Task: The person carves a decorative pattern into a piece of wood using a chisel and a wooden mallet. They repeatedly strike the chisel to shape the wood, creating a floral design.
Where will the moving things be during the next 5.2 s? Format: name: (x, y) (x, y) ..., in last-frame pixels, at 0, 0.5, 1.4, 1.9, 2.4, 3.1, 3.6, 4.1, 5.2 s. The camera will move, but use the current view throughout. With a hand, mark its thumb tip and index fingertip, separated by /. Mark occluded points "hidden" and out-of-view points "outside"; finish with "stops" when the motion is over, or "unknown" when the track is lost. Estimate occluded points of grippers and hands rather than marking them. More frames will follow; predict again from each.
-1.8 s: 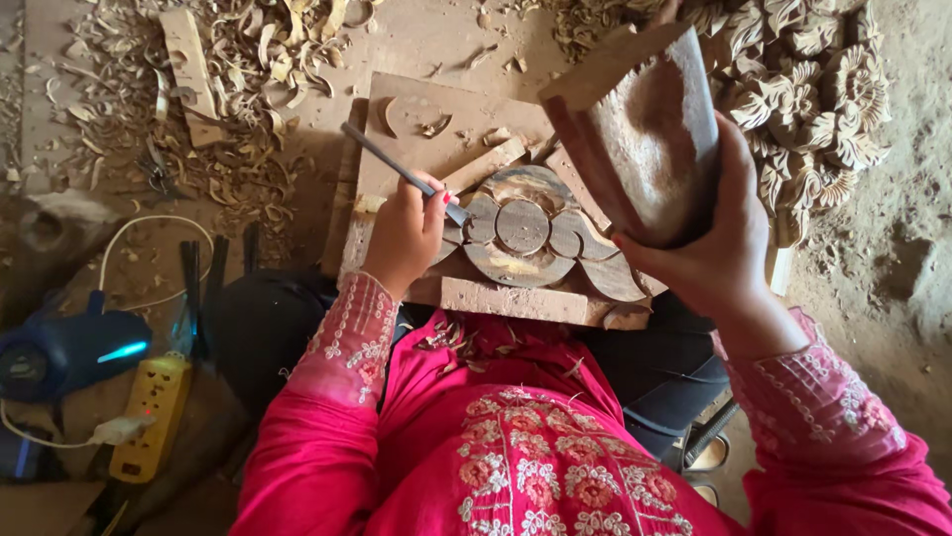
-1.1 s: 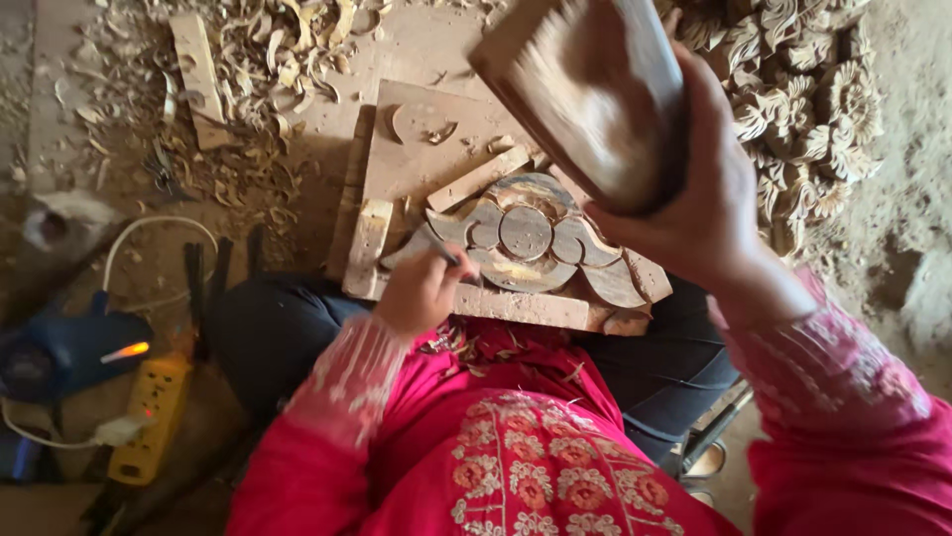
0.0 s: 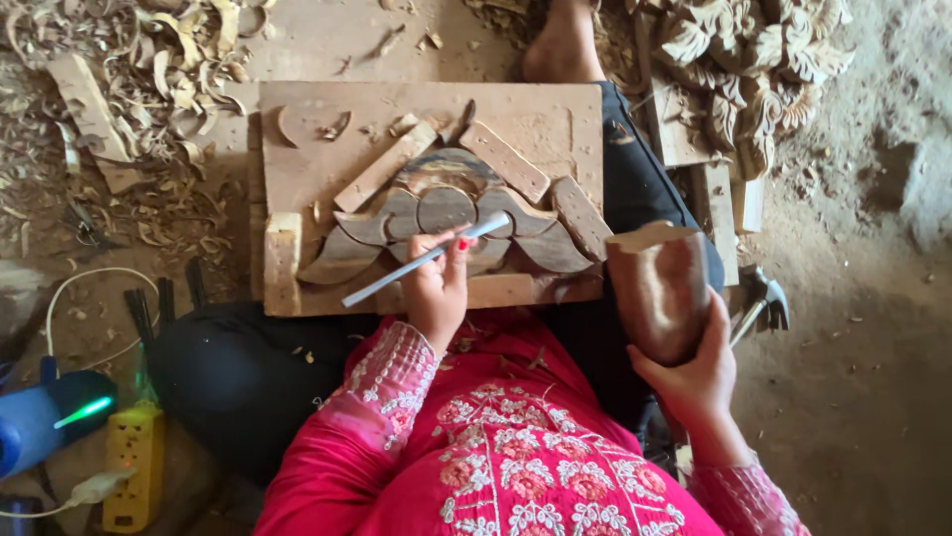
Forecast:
wooden mallet: (659, 290) (650, 291) (708, 107) (533, 189) (576, 254) (581, 252) (811, 138) (554, 120) (702, 270)
grey steel chisel: (425, 259) (421, 257) (466, 220) (441, 190) (414, 158) (436, 171) (503, 199) (487, 205) (607, 304)
left hand: (463, 244)/(453, 239) (460, 242)/(450, 242) (492, 218)/(480, 218) (488, 227)/(484, 220) (443, 160)/(442, 164) (474, 196)/(459, 188) (512, 219)/(500, 217) (502, 215)/(492, 222) (599, 314)/(590, 293)
right hand: (636, 351)/(713, 291) (631, 352)/(702, 288) (601, 199)/(601, 125) (604, 238)/(595, 165) (578, 319)/(624, 233) (584, 323)/(628, 236) (643, 218)/(820, 95) (631, 188)/(639, 71) (680, 331)/(737, 265)

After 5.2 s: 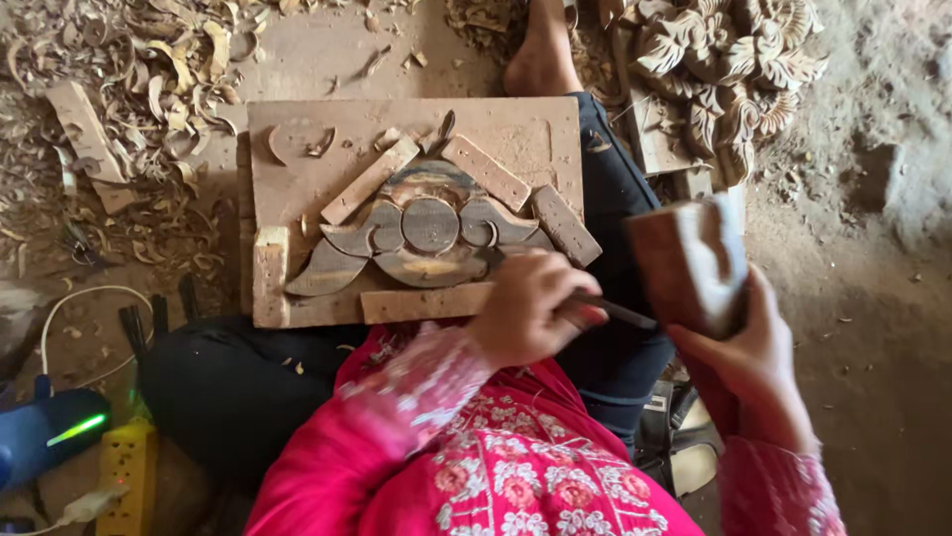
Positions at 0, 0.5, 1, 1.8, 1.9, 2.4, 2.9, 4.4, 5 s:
wooden mallet: (692, 271) (727, 280) (720, 254) (757, 248) (827, 245) (761, 210) (693, 279) (696, 271) (704, 271)
grey steel chisel: (595, 304) (580, 254) (548, 223) (568, 211) (566, 202) (535, 204) (426, 162) (401, 252) (462, 249)
left hand: (587, 313)/(579, 292) (621, 259)/(597, 267) (547, 216)/(542, 228) (611, 206)/(594, 212) (605, 199)/(591, 209) (552, 192)/(552, 200) (461, 188)/(456, 187) (451, 257)/(446, 253) (468, 247)/(472, 241)
right hand: (671, 331)/(727, 266) (681, 336)/(765, 267) (698, 350)/(790, 217) (702, 323)/(805, 218) (697, 303)/(801, 181) (709, 312)/(804, 185) (659, 338)/(757, 276) (669, 324)/(755, 272) (667, 325)/(761, 278)

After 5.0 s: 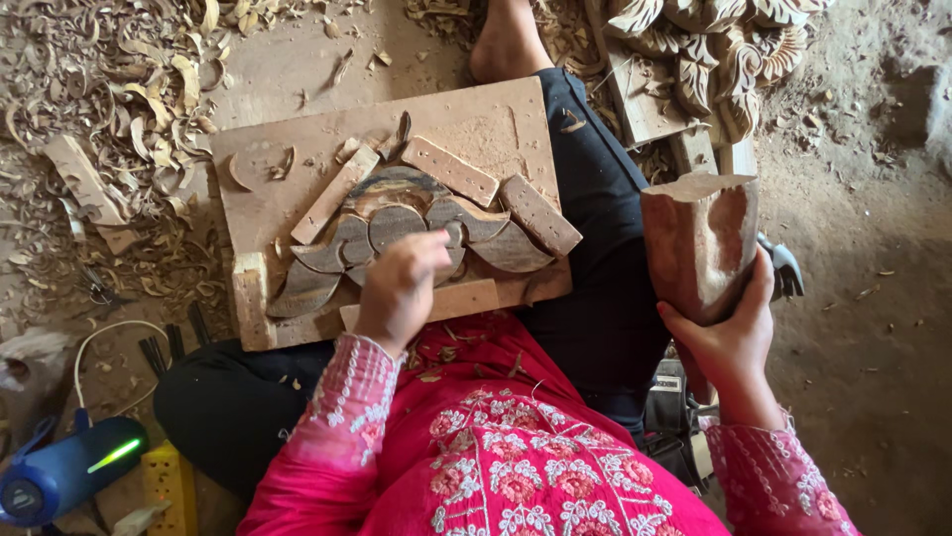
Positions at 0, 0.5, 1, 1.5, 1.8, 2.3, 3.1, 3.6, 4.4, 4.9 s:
wooden mallet: (699, 246) (692, 252) (587, 260) (698, 269) (700, 263) (553, 170) (625, 169) (643, 155) (473, 154) (538, 231)
grey steel chisel: (431, 256) (457, 295) (311, 178) (381, 220) (401, 236) (446, 219) (386, 284) (413, 214) (439, 305) (456, 363)
left hand: (439, 253)/(440, 248) (457, 270)/(462, 264) (374, 157)/(376, 154) (424, 222)/(411, 210) (438, 227)/(426, 222) (459, 220)/(451, 223) (442, 270)/(442, 265) (446, 219)/(435, 214) (449, 221)/(447, 219) (473, 323)/(471, 321)
right hand: (665, 307)/(763, 246) (659, 322)/(761, 249) (588, 360)/(656, 256) (659, 325)/(753, 264) (659, 321)/(756, 259) (596, 216)/(599, 152) (619, 244)/(703, 146) (626, 244)/(729, 141) (544, 230)/(560, 130) (556, 299)/(581, 197)

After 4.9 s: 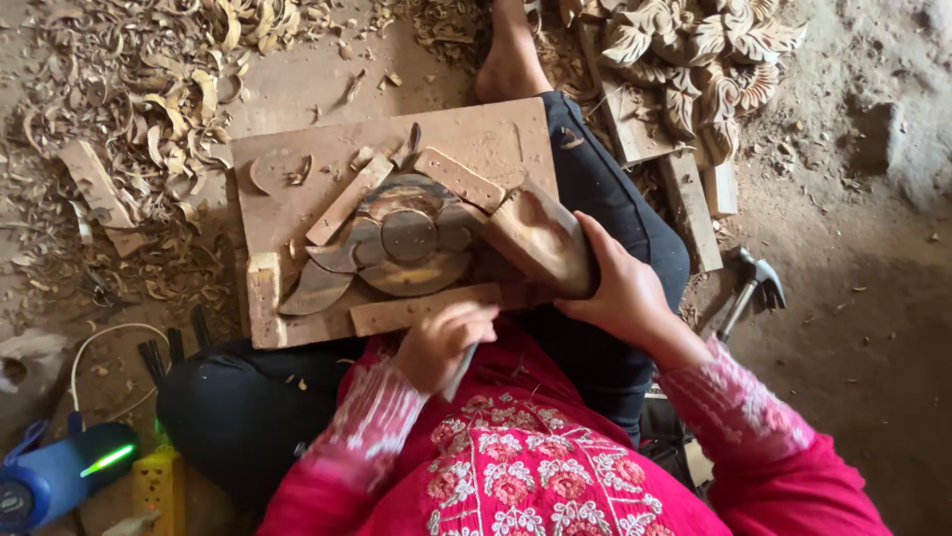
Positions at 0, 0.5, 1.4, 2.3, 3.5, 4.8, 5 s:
wooden mallet: (541, 241) (547, 235) (600, 231) (563, 253) (568, 235) (570, 235) (700, 114)
grey steel chisel: (463, 365) (15, 430) hidden hidden hidden hidden hidden
dark steel chisel: hidden hidden hidden hidden (357, 210) (487, 172) (489, 182)
left hand: (479, 326)/(478, 324) (80, 393)/(80, 388) (209, 373)/(200, 373) (198, 388)/(195, 404) (374, 226)/(364, 214) (491, 216)/(480, 187) (485, 221)/(482, 192)
right hand: (558, 306)/(582, 210) (548, 296)/(600, 216) (597, 288)/(651, 221) (560, 311)/(616, 234) (566, 294)/(620, 227) (561, 297)/(623, 222) (609, 225)/(697, 133)

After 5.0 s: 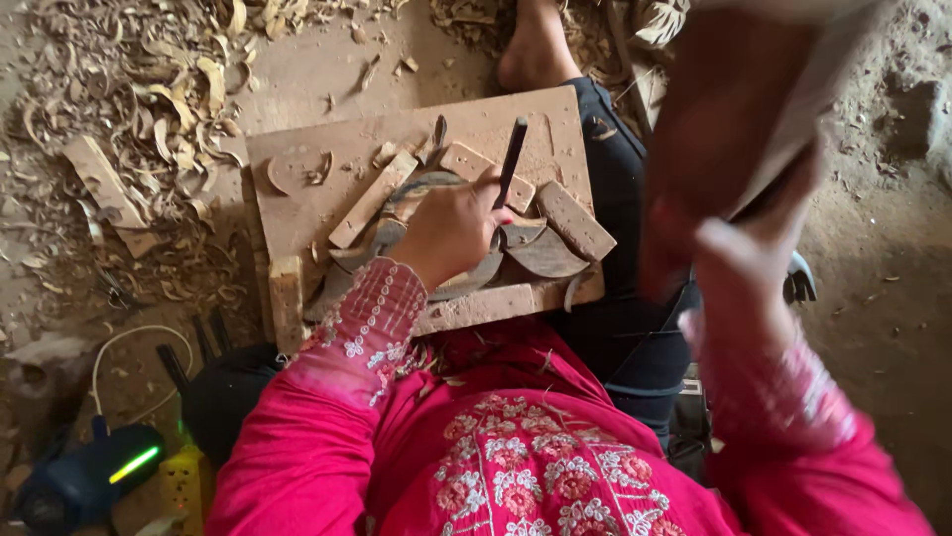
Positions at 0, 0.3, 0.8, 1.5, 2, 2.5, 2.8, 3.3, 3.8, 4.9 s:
wooden mallet: (751, 104) (716, 59) (708, 213) (716, 251) (712, 250) (711, 250) (722, 244) (765, 160) (717, 222) (719, 261)
dark steel chisel: (507, 176) (504, 187) (446, 318) (549, 212) (541, 210) (535, 215) (536, 212) (519, 230) (516, 260) (560, 253)
left hand: (503, 216)/(499, 186) (499, 223)/(496, 194) (461, 325)/(458, 323) (577, 204)/(578, 194) (566, 201)/(559, 205) (558, 205)/(552, 210) (560, 200)/(554, 209) (537, 220)/(537, 235) (544, 246)/(536, 249) (580, 256)/(566, 252)
right hand: (647, 224)/(745, 125) (668, 130)/(765, 19) (680, 281)/(772, 206) (684, 312)/(769, 253) (683, 310)/(768, 250) (687, 310)/(773, 249) (693, 308)/(773, 238) (654, 313)/(741, 192) (683, 315)/(778, 178) (686, 321)/(773, 253)

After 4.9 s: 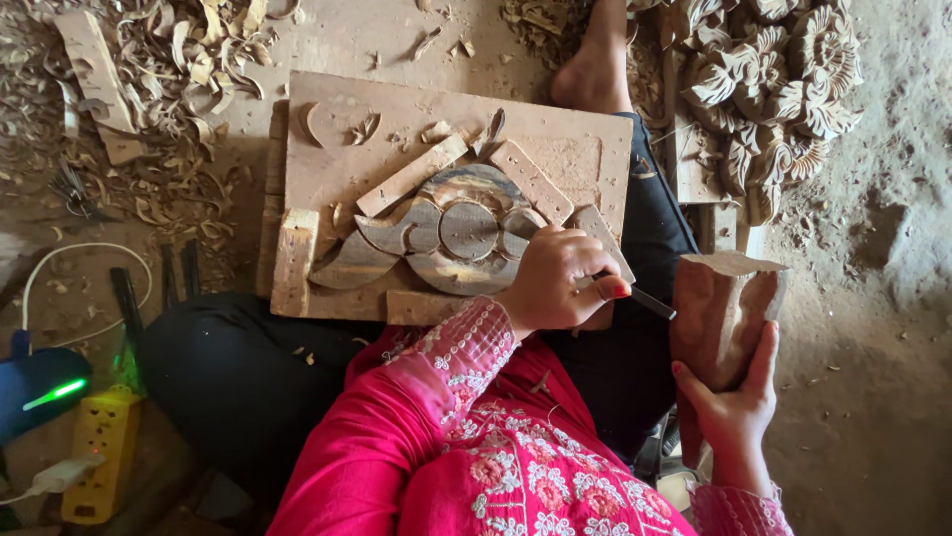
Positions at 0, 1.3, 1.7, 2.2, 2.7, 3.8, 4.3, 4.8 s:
wooden mallet: (726, 320) (860, 415) (763, 299) (723, 333) (755, 353) (665, 319) (605, 303) (582, 293)
dark steel chisel: (607, 280) (595, 263) (496, 187) (569, 309) (570, 304) (587, 247) (549, 247) (486, 223)
left hand: (631, 290)/(610, 281) (610, 267)/(591, 266) (587, 248)/(567, 252) (589, 310)/(562, 310) (588, 292)/(569, 301) (597, 237)/(589, 247) (538, 245)/(556, 239) (492, 221)/(488, 219)
right hand: (680, 367)/(777, 325) (685, 390)/(777, 303) (691, 386)/(821, 296) (679, 394)/(778, 335) (694, 424)/(825, 357) (630, 379)/(730, 317) (584, 362)/(662, 288) (558, 354)/(634, 287)

